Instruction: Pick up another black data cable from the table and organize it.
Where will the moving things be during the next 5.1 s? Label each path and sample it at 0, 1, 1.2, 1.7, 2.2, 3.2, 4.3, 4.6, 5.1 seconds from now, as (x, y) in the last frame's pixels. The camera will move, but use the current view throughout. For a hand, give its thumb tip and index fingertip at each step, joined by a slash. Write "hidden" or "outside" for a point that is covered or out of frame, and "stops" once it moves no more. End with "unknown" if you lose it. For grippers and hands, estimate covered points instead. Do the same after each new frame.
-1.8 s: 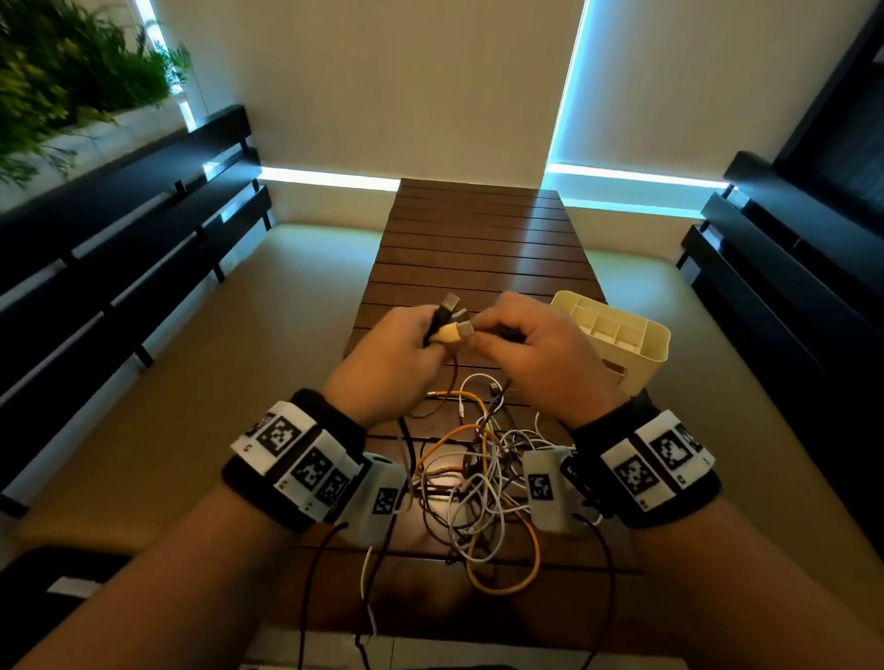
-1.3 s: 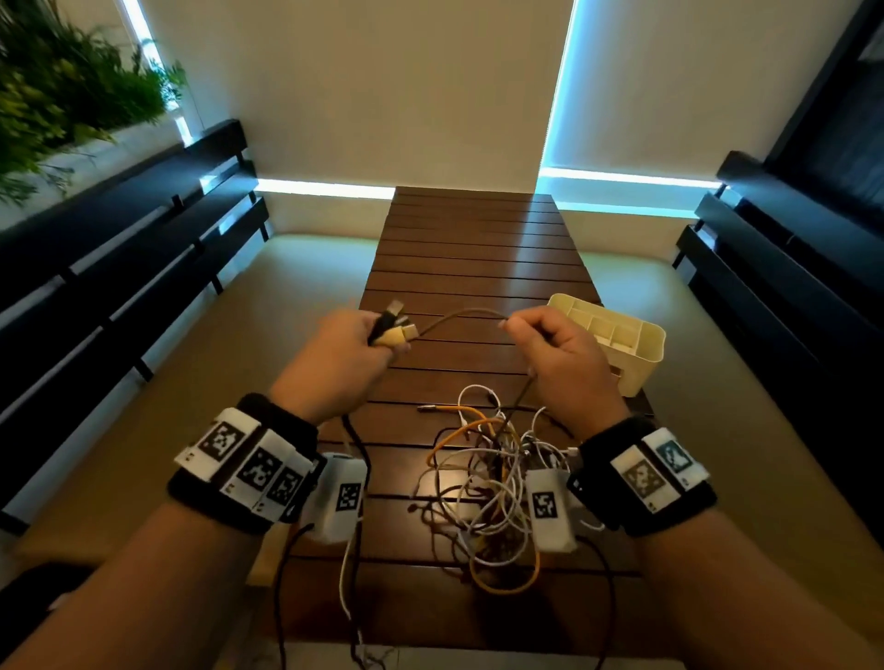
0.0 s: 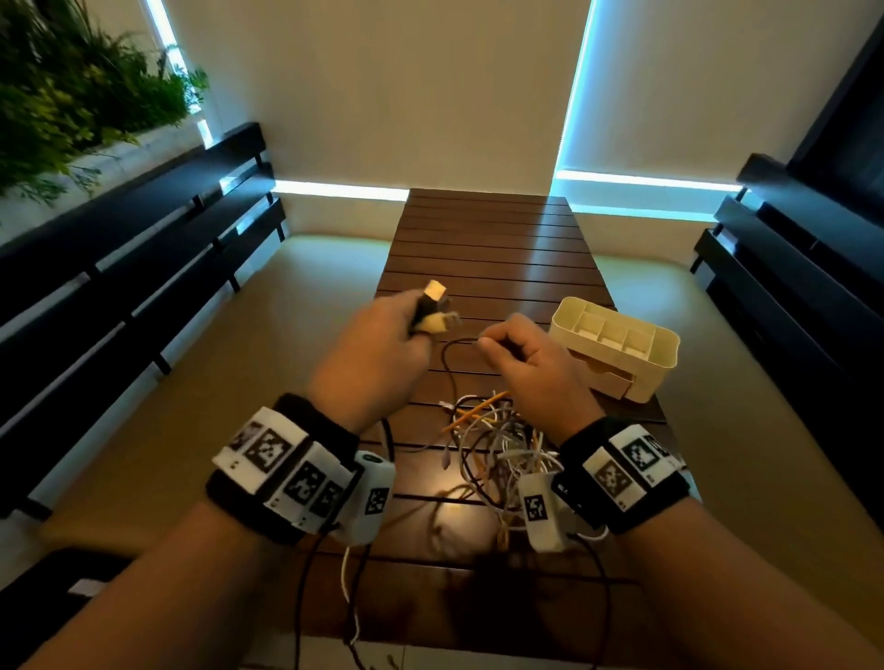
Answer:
bundle of USB cables: (418, 319) (406, 313) (394, 296) (353, 331) (425, 314) (390, 302) (347, 394) (316, 405) (312, 425)
dark braided data cable: (456, 343) (451, 337) (449, 324) (438, 357) (459, 333) (464, 307) (464, 609) (344, 648) (338, 597)
orange data cable: (475, 412) (478, 451) (470, 438) (483, 421) (493, 469) (483, 431) stops
tangle of white cables: (492, 453) (460, 478) (454, 480) (486, 455) (465, 479) stops
left hand: (434, 323)/(458, 314) (440, 310)/(441, 328) (441, 289)/(437, 311) (379, 329)/(367, 357) (447, 319)/(449, 338) (427, 290)/(430, 313) (382, 380)/(393, 405) (348, 374)/(351, 404) (317, 388)/(353, 411)
right hand: (484, 340)/(479, 343) (464, 343)/(459, 319) (445, 346)/(437, 361) (486, 326)/(480, 329) (465, 343)/(447, 329) (494, 344)/(483, 354) (449, 565)/(452, 562) (340, 518)/(345, 468) (286, 541)/(302, 556)

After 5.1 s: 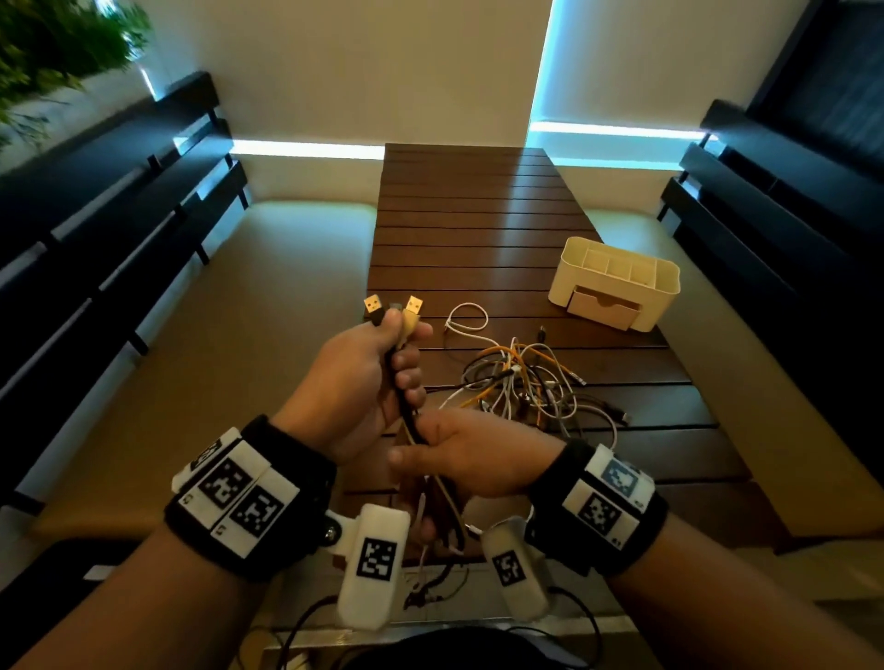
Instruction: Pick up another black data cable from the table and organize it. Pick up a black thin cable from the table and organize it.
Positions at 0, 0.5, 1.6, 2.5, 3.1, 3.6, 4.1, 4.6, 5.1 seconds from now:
bundle of USB cables: (392, 345) (438, 338) (500, 326) (531, 270) (539, 257) (493, 241) (446, 207) (524, 264) (429, 277)
dark braided data cable: (447, 500) (483, 471) hidden hidden hidden hidden hidden hidden hidden
thin black cable: (597, 407) (597, 407) (618, 394) (579, 285) (583, 293) (532, 299) (524, 297) (565, 260) (542, 282)
left hand: (395, 307)/(431, 329) (457, 308)/(476, 322) (520, 309)/(530, 324) (555, 253)/(566, 268) (562, 228)/(571, 254) (499, 215)/(518, 237) (486, 182)/(469, 215) (560, 262)/(561, 286) (457, 268)/(448, 291)
right hand: (386, 457)/(395, 474) (458, 418)/(447, 401) (626, 397)/(628, 397) (565, 281)/(579, 253) (558, 262)/(564, 258) (522, 302)/(545, 254) (539, 327)/(539, 338) (561, 268)/(558, 276) (587, 253)/(584, 260)

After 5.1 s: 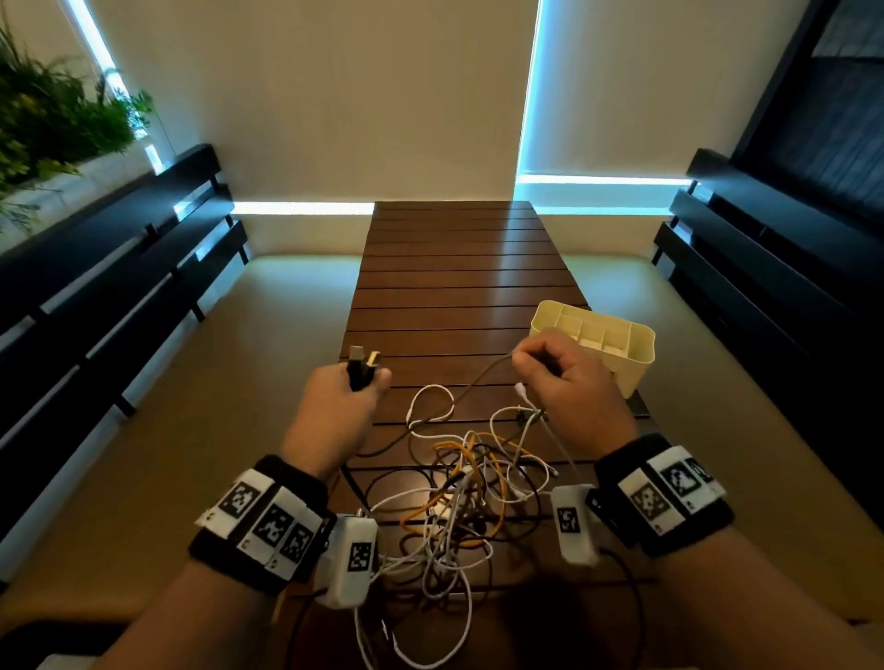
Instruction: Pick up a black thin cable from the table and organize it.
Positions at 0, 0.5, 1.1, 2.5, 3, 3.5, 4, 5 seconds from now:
bundle of USB cables: (359, 378) (433, 362) (421, 359) (414, 380) (470, 366) (413, 388) (453, 379) (328, 429)
thin black cable: (467, 390) (480, 364) (464, 381) (494, 348) (511, 355) (496, 319) (494, 366) (376, 580)
left hand: (387, 370)/(382, 390) (473, 351)/(458, 384) (448, 348)/(450, 351) (446, 372)/(439, 390) (504, 363)/(500, 385) (447, 396)/(433, 416) (486, 381)/(475, 399) (370, 411)/(379, 439)
right hand: (519, 354)/(514, 362) (486, 372)/(477, 382) (485, 378)/(484, 385) (545, 352)/(536, 368) (522, 352)/(514, 362) (544, 345)/(542, 359) (513, 359)/(505, 360) (413, 578)/(414, 563)

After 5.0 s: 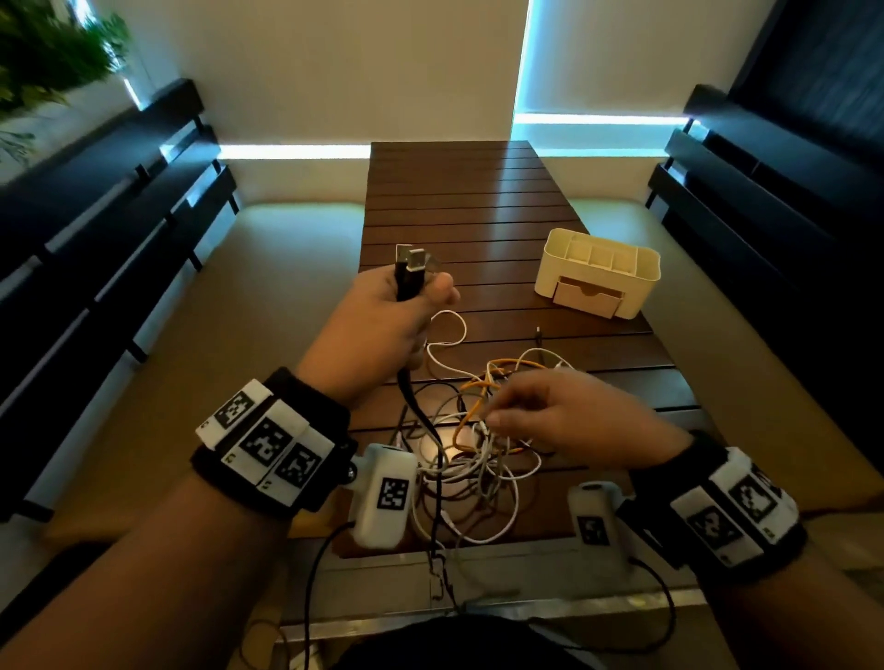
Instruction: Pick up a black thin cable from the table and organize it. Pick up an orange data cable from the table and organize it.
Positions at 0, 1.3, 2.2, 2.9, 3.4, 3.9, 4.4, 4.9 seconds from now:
bundle of USB cables: (409, 296) (425, 311) (454, 262) (460, 261) (403, 227) (459, 267) (409, 275) (454, 275)
orange data cable: (490, 387) (488, 382) (497, 292) (495, 350) (466, 336) (478, 287) (460, 267) (473, 289)
tangle of white cables: (472, 449) (472, 449) (510, 427) (515, 429) (520, 442) (546, 405) stops
left hand: (446, 278)/(454, 303) (456, 292)/(461, 314) (478, 240)/(485, 257) (493, 239)/(495, 266) (424, 195)/(439, 227) (496, 269)/(492, 287) (434, 284)/(427, 304) (498, 271)/(478, 297)
right hand: (485, 422)/(481, 416) (521, 384)/(515, 388) (514, 282)/(512, 265) (490, 297)/(482, 281) (493, 333)/(488, 348) (501, 264)/(502, 270) (512, 260)/(504, 274) (480, 278)/(489, 289)

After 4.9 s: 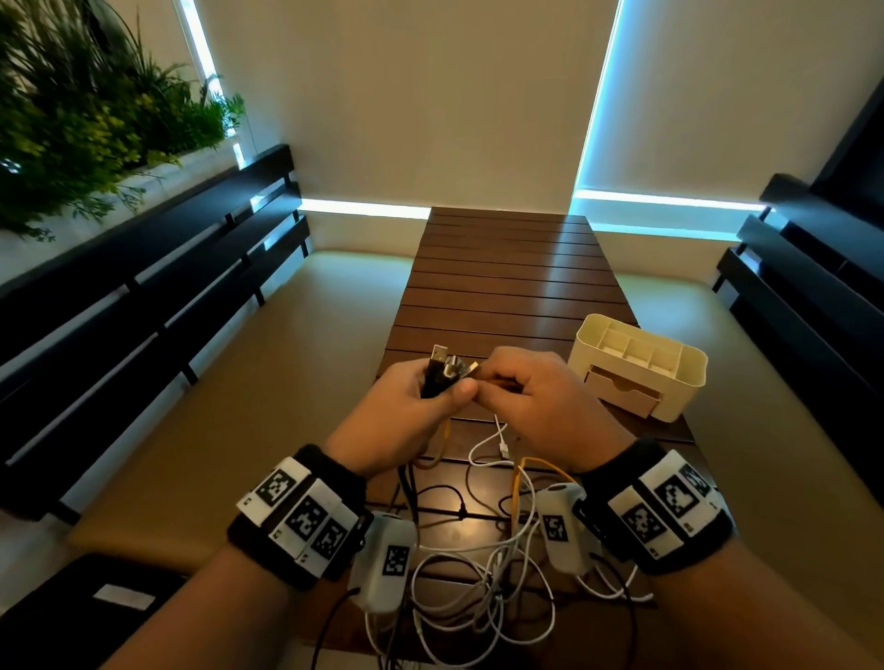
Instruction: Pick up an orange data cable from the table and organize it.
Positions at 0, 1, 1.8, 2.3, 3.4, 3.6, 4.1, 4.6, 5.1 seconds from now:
bundle of USB cables: (438, 378) (448, 387) (399, 368) (362, 344) (344, 331) (365, 358) (439, 371) (391, 344) (369, 351)
orange data cable: (477, 380) (487, 379) (437, 395) (443, 395) (443, 379) (439, 349) (476, 363) (448, 332) (436, 332)
left hand: (481, 383)/(463, 402) (484, 396)/(479, 402) (428, 366)/(430, 363) (399, 338)/(402, 347) (382, 319)/(381, 342) (395, 356)/(387, 381) (466, 376)/(456, 394) (423, 335)/(408, 366) (405, 342)/(398, 366)
right hand: (469, 382)/(474, 397) (484, 383)/(475, 385) (476, 395)/(472, 405) (490, 387)/(484, 404) (500, 388)/(488, 408) (513, 361)/(507, 373) (479, 366)/(477, 365) (506, 375)/(507, 340) (491, 364)/(476, 373)

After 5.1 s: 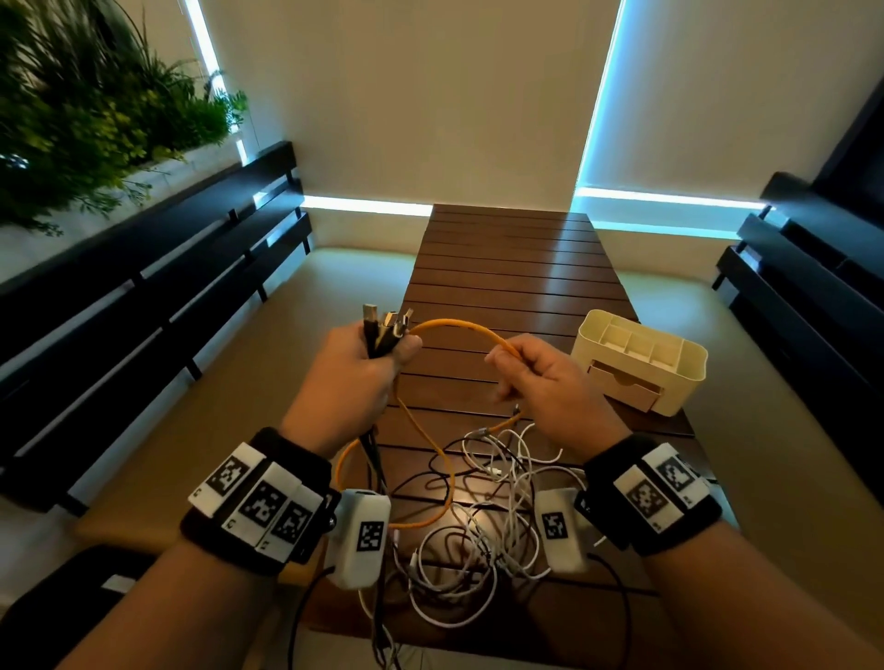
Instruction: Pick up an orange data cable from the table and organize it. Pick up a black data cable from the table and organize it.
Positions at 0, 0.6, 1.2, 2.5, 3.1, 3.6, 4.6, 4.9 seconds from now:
bundle of USB cables: (380, 341) (413, 381) (381, 410) (375, 430) (394, 429) (389, 432) (437, 398) (443, 354)
orange data cable: (445, 323) (459, 390) (394, 573) (390, 612) (398, 565) (426, 563) (449, 519) (459, 491)
black data cable: (463, 483) (463, 483) (463, 483) (463, 483) (463, 483) (518, 449) (559, 401) (611, 317)
tangle of white cables: (477, 522) (477, 522) (477, 522) (477, 522) (477, 522) (477, 522) (477, 522) (545, 502)
left hand: (415, 332)/(408, 355) (446, 393)/(431, 412) (412, 416)/(405, 424) (409, 423)/(403, 440) (431, 419)/(421, 438) (422, 419)/(419, 433) (463, 387)/(458, 408) (472, 344)/(467, 369)
right hand: (497, 354)/(483, 363) (493, 386)/(485, 402) (465, 535)/(476, 531) (488, 527)/(484, 515) (527, 411)/(527, 415) (505, 440)/(509, 440) (530, 366)/(531, 364) (574, 277)/(579, 277)

